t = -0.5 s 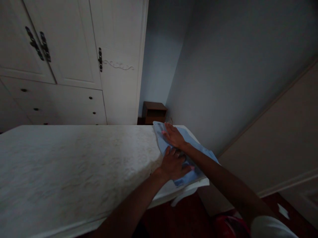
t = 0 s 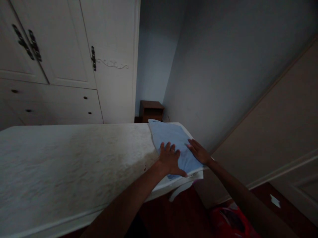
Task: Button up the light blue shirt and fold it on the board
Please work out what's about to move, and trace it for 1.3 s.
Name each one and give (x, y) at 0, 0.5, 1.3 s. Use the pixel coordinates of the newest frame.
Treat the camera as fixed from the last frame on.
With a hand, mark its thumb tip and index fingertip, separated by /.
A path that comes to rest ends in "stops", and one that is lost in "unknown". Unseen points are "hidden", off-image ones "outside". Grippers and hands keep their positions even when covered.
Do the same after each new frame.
folded light blue shirt: (175, 147) (175, 149) (176, 153)
left hand: (189, 176)/(180, 151) (158, 168)/(157, 154) (81, 168)/(73, 185)

